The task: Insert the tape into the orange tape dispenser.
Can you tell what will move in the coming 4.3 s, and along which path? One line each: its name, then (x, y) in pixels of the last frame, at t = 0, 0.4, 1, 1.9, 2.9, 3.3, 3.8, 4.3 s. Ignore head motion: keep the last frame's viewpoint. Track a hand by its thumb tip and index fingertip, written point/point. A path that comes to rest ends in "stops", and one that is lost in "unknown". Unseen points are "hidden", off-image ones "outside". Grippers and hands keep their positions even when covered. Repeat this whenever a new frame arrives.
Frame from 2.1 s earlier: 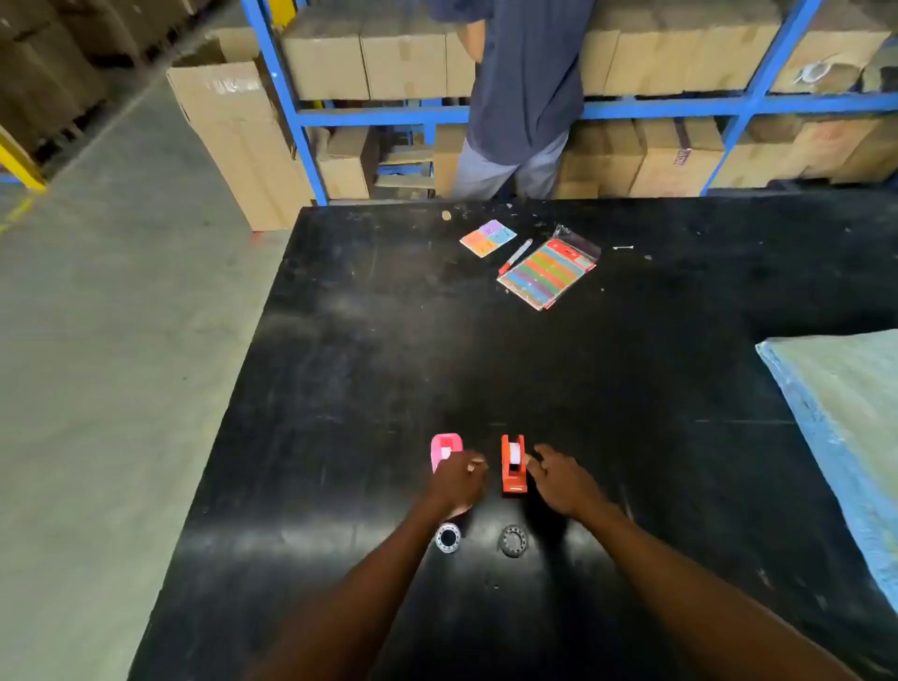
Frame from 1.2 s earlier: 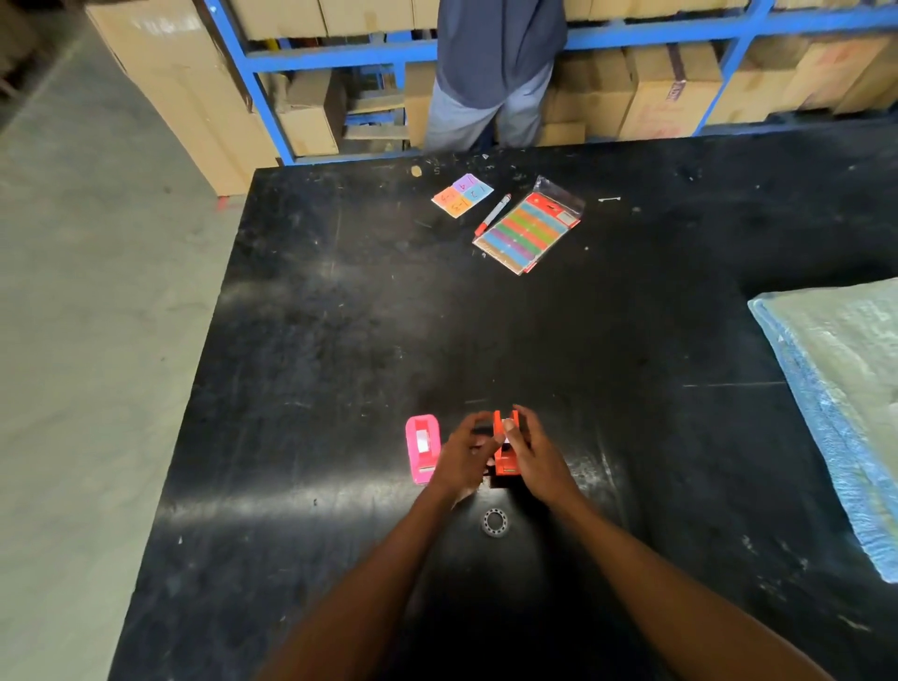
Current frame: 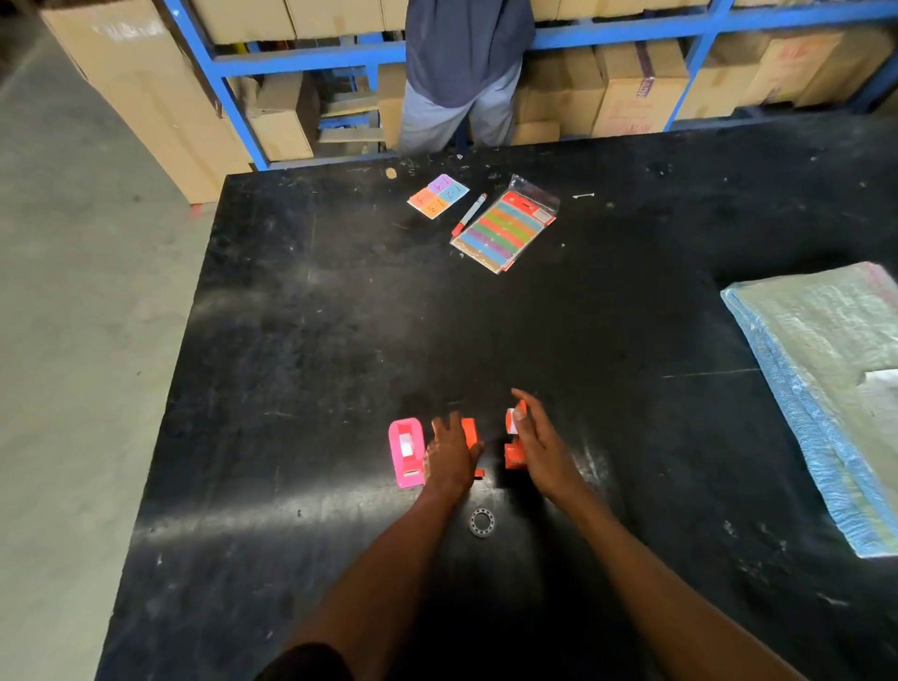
orange tape dispenser body: (516, 440) (518, 441) (544, 450) (553, 466) (505, 504) (516, 474) (529, 465) (525, 447)
orange dispenser side half: (471, 444) (473, 445) (463, 460) (463, 460) (463, 460) (465, 464) (469, 436) (501, 447)
clear tape roll: (481, 522) (481, 522) (481, 522) hidden (491, 478) (514, 451) (524, 446) (522, 430)
empty tape core ring: (511, 421) (512, 424) (515, 432) (525, 517) stops
left hand: (482, 444)/(457, 417) (482, 436)/(460, 411) (523, 445)/(515, 426) (525, 540)/(518, 487) (503, 505)/(490, 476) (466, 449)/(463, 443) (477, 435)/(454, 416) (508, 435)/(497, 412)
right hand: (517, 409)/(511, 391) (521, 409)/(512, 391) (555, 419)/(540, 398) (561, 434)/(549, 409) (505, 473)/(488, 459) (526, 448)/(507, 432) (539, 437)/(519, 421) (537, 424)/(521, 411)

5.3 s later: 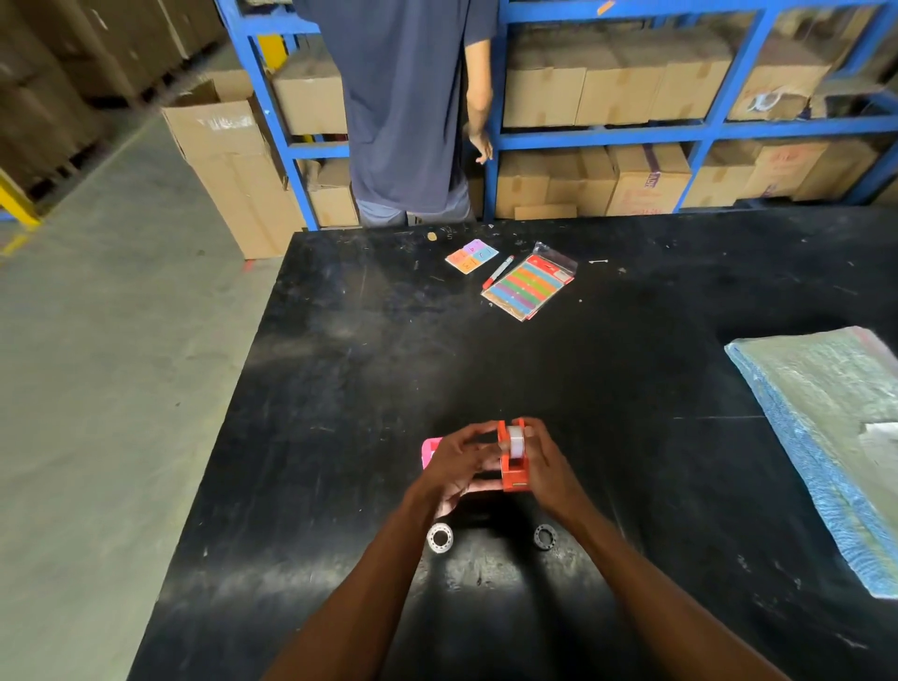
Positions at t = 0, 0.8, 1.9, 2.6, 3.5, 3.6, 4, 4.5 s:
orange tape dispenser body: (515, 458) (511, 446) (491, 439) (469, 432) (496, 442) (501, 446) (508, 449) (507, 455)
orange dispenser side half: (504, 456) (500, 445) (481, 438) (459, 432) (486, 440) (492, 442) (500, 443) (501, 450)
clear tape roll: (515, 442) (513, 428) (493, 420) (470, 417) (496, 428) (501, 431) (506, 437) (508, 449)
left hand: (512, 448)/(507, 430) (506, 432)/(503, 423) (478, 413)/(496, 411) (456, 405)/(476, 413) (478, 419)/(489, 411) (482, 423)/(487, 425) (489, 445)/(494, 445) (516, 459)/(511, 460)
right hand: (526, 427)/(510, 426) (524, 413)/(503, 420) (495, 397)/(489, 400) (481, 443)/(484, 448) (513, 440)/(503, 424) (516, 444)/(504, 430) (517, 452)/(504, 442) (510, 453)/(502, 453)

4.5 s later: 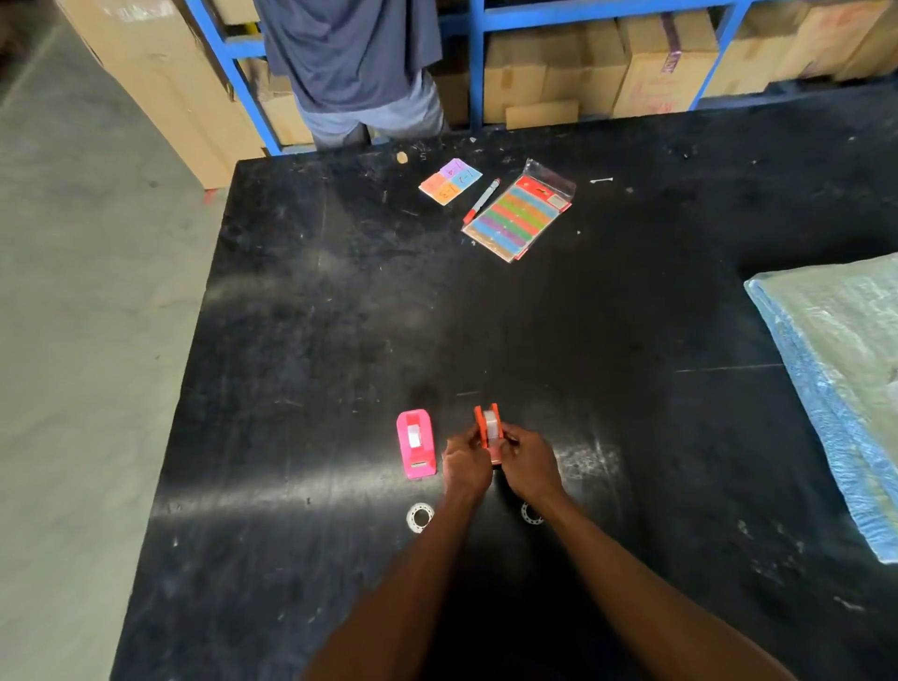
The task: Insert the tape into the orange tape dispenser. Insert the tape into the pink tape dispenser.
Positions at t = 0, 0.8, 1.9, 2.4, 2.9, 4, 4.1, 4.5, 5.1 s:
orange dispenser side half: (481, 433) (487, 431) (498, 421) stops
clear tape roll: (420, 518) (420, 518) (420, 518) (420, 518) (420, 518) (420, 518) (420, 518) (412, 513) (400, 478)
empty tape core ring: (414, 435) (414, 435) (417, 434) (418, 434) (405, 430) (464, 513) stops
small clear plastic spindle: hidden hidden hidden hidden (394, 436) (374, 458) (373, 459) (370, 471) (383, 483)
left hand: (501, 435)/(496, 432) (497, 446)/(493, 423) (413, 477)/(402, 409) (414, 478)/(400, 407) (390, 440)/(400, 425) (369, 463)/(374, 462) (367, 464)/(373, 463) (365, 475)/(370, 474) (381, 488)/(387, 483)
right hand: (493, 429)/(485, 427) (506, 441)/(504, 424) (426, 443)/(420, 428) (420, 440)/(416, 428) (414, 436)/(411, 423) (450, 537)/(458, 503) (426, 535)/(442, 490) (404, 528)/(406, 503) (400, 504)/(395, 467)

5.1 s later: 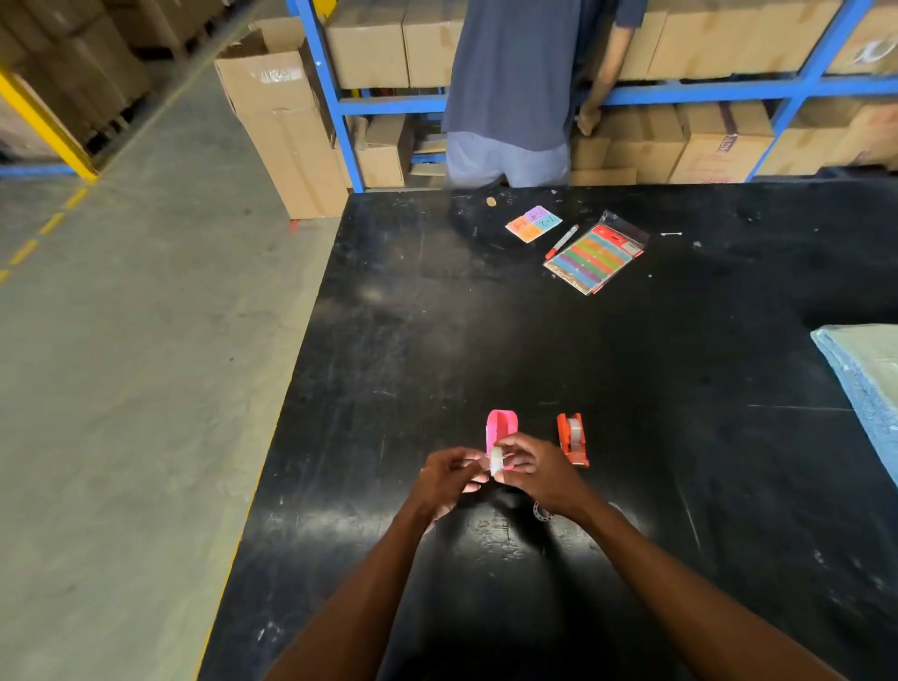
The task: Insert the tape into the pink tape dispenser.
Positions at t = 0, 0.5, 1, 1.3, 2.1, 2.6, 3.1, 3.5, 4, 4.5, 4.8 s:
clear tape roll: (497, 461) (499, 463) (506, 442) (506, 429) stops
small clear plastic spindle: (485, 461) (489, 463) (498, 443) hidden hidden hidden hidden hidden hidden hidden hidden
left hand: (484, 464)/(488, 462) (488, 469)/(493, 465) (498, 446)/(500, 447) (487, 428)/(487, 413) (491, 439)/(494, 410) (490, 441)/(489, 413) (492, 439)/(489, 412) (494, 437)/(492, 411) (490, 441)/(492, 413) stops
right hand: (499, 480)/(496, 449) (501, 480)/(498, 453) (509, 459)/(505, 434) (506, 442)/(506, 419) (515, 430)/(511, 427) (506, 432)/(513, 431) (504, 431)/(506, 424) (503, 424)/(503, 422) (512, 416)/(507, 420) (509, 440)/(510, 449) (505, 457)/(507, 458)

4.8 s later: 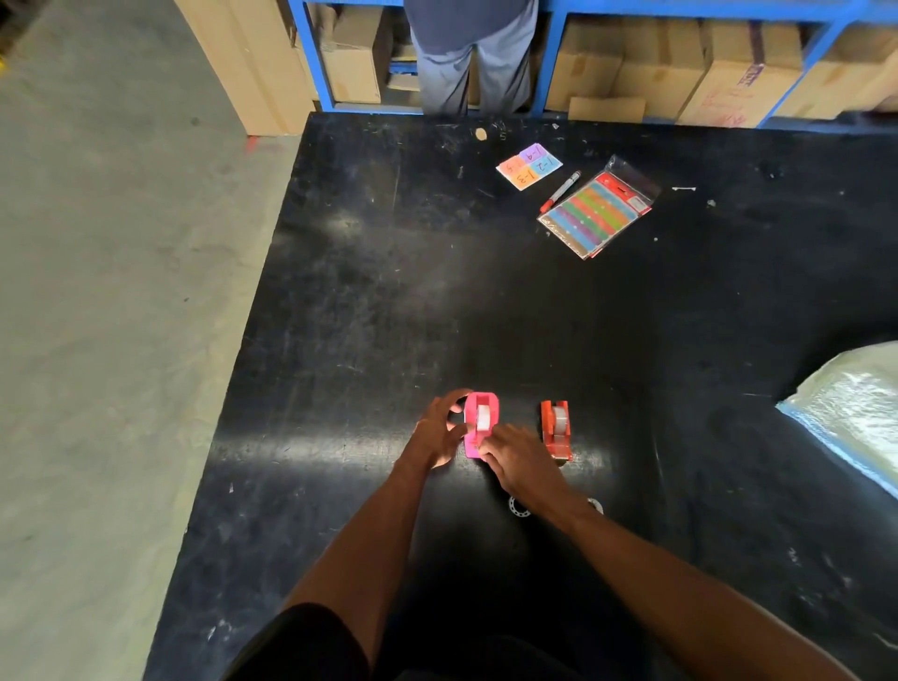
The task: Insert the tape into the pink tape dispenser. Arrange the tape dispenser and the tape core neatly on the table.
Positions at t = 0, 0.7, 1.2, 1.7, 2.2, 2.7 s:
empty tape core ring: (593, 507) (593, 507) (593, 507) (593, 507) (567, 510) (426, 446)
empty tape core ring: (519, 506) (519, 506) (519, 506) (519, 506) (513, 516) (376, 437)
left hand: (464, 429)/(468, 397) (468, 426)/(471, 395) (456, 477)/(448, 426) (504, 523)/(501, 492) (514, 528)/(519, 518) (378, 448)/(379, 424)
right hand: (482, 452)/(484, 451) (486, 477)/(483, 462) (497, 529)/(496, 523) (582, 549)/(593, 537) (567, 516)/(565, 504) (425, 449)/(422, 428)

